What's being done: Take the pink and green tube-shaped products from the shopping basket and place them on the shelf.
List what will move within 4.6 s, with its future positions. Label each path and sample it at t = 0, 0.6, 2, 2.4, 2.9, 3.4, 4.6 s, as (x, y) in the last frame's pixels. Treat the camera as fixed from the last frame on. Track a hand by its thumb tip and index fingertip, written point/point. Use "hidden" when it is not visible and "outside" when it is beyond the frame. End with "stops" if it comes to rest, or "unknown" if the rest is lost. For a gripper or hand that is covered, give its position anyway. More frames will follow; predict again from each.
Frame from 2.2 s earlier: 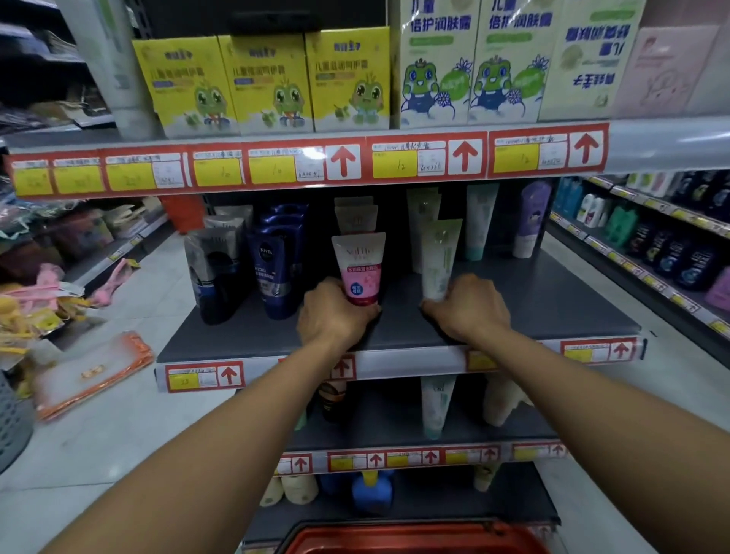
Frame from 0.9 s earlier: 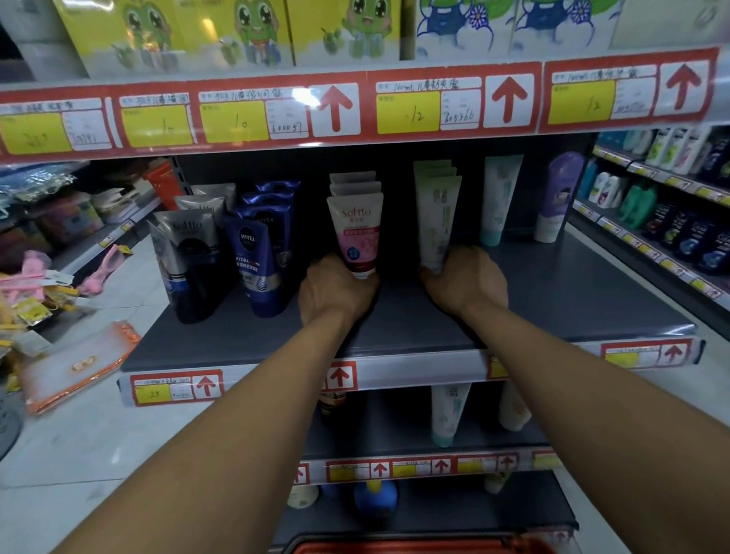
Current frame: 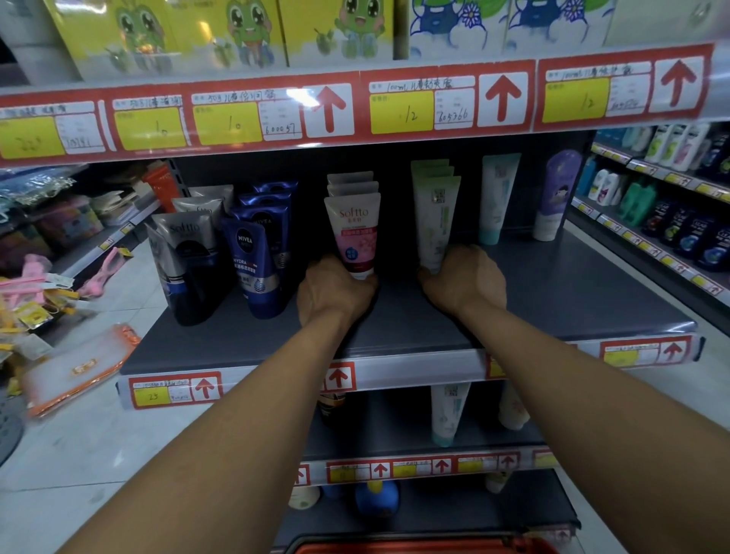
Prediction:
pink and white Softto tube: (355, 234) (356, 236) (355, 215) stops
green and white tube: (435, 223) (433, 226) (428, 203) stops
left hand: (377, 270)/(351, 270) (377, 281)/(324, 257) (368, 543)/(365, 537) outside outside outside outside
right hand: (421, 266)/(443, 268) (414, 272)/(449, 264) (439, 529)/(462, 545) outside outside outside outside

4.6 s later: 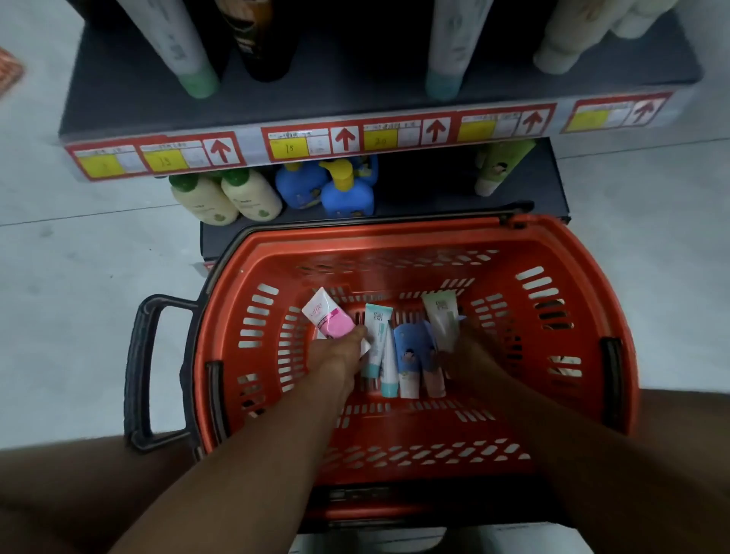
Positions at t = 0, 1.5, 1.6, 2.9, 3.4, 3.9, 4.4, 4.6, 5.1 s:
pink and white Softto tube: (333, 319) (350, 52) outside hidden hidden hidden outside outside outside
green and white tube: (444, 320) (621, 27) outside hidden outside outside outside outside outside
left hand: (369, 334)/(351, 343) (453, 154)/(312, 165) (467, 52)/(288, 77) unknown
right hand: (435, 352)/(454, 322) (578, 152)/(728, 46) (621, 59)/outside unknown

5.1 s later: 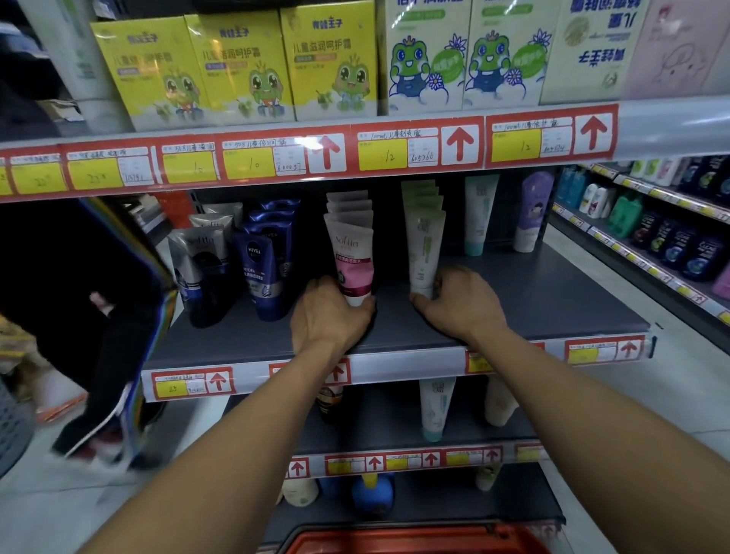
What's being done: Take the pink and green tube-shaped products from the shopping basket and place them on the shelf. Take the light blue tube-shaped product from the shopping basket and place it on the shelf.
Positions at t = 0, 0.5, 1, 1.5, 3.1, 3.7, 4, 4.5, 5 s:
left hand: (374, 292)/(342, 290) (372, 292)/(340, 287) (352, 285)/(327, 275) (377, 353)/(371, 336) outside outside outside outside outside
right hand: (412, 295)/(435, 295) (411, 295)/(432, 292) (434, 288)/(453, 301) (454, 329)/(465, 325) outside outside outside outside outside

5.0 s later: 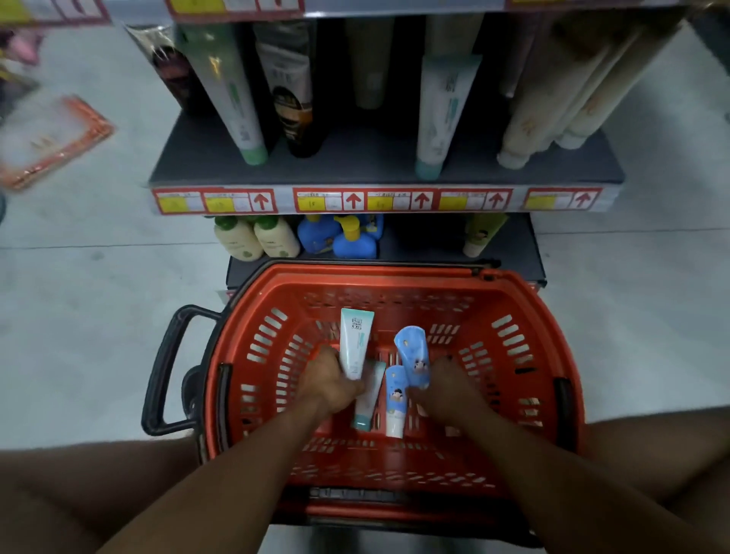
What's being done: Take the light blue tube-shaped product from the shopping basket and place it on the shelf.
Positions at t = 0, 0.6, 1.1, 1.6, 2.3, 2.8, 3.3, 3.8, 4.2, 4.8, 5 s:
white and teal tube: (355, 342) (359, 283) (376, 205) (432, 141) outside outside outside outside outside outside outside
light blue cartoon tube: (414, 356) (460, 296) (537, 233) (626, 160) outside outside outside outside outside outside outside
left hand: (371, 387)/(343, 362) (376, 350)/(350, 315) (408, 295)/(375, 247) (476, 240)/(438, 193) outside outside outside outside outside outside outside
right hand: (405, 390)/(429, 375) (439, 337)/(471, 326) (508, 318)/(555, 283) (580, 249)/(662, 209) outside outside outside outside outside outside outside

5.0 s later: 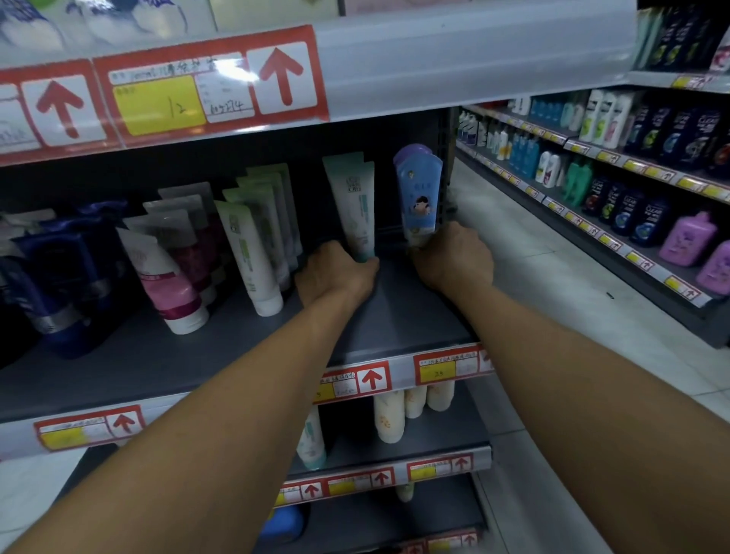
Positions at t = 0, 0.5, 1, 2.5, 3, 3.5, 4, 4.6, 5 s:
white and teal tube: (355, 210) (354, 211) (357, 216) (361, 196) stops
left hand: (377, 256)/(342, 252) (375, 256)/(341, 254) (374, 267)/(323, 247) outside outside outside outside outside outside
right hand: (411, 248)/(436, 242) (409, 248)/(434, 241) (414, 255)/(450, 240) (222, 533)/(252, 521) outside unknown

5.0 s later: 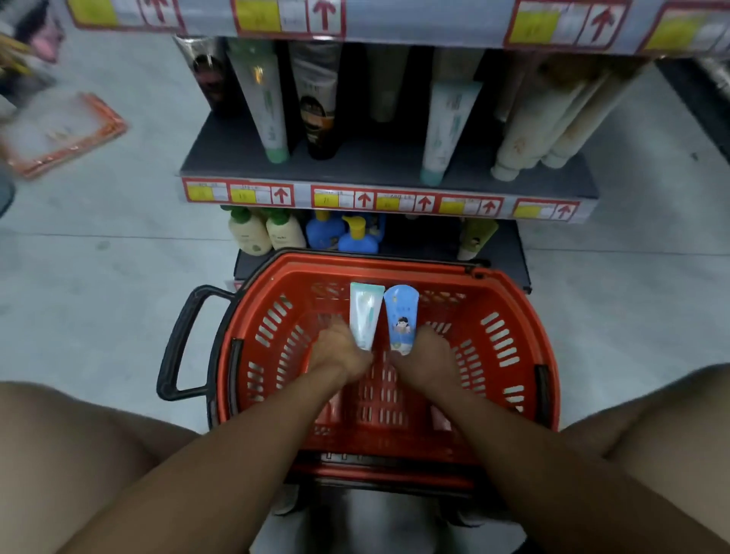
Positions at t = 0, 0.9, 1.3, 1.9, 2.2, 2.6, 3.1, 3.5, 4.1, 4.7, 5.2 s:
white and teal tube: (365, 315) (494, 90) outside outside outside outside outside outside outside outside outside
light blue cartoon tube: (401, 319) (673, 77) outside outside outside outside outside outside outside outside outside
left hand: (371, 352)/(343, 332) (500, 188)/(448, 147) (637, 15)/outside outside outside outside outside outside outside outside outside
right hand: (389, 352)/(409, 345) (574, 165)/(618, 140) (728, 6)/outside outside outside outside outside outside outside stops

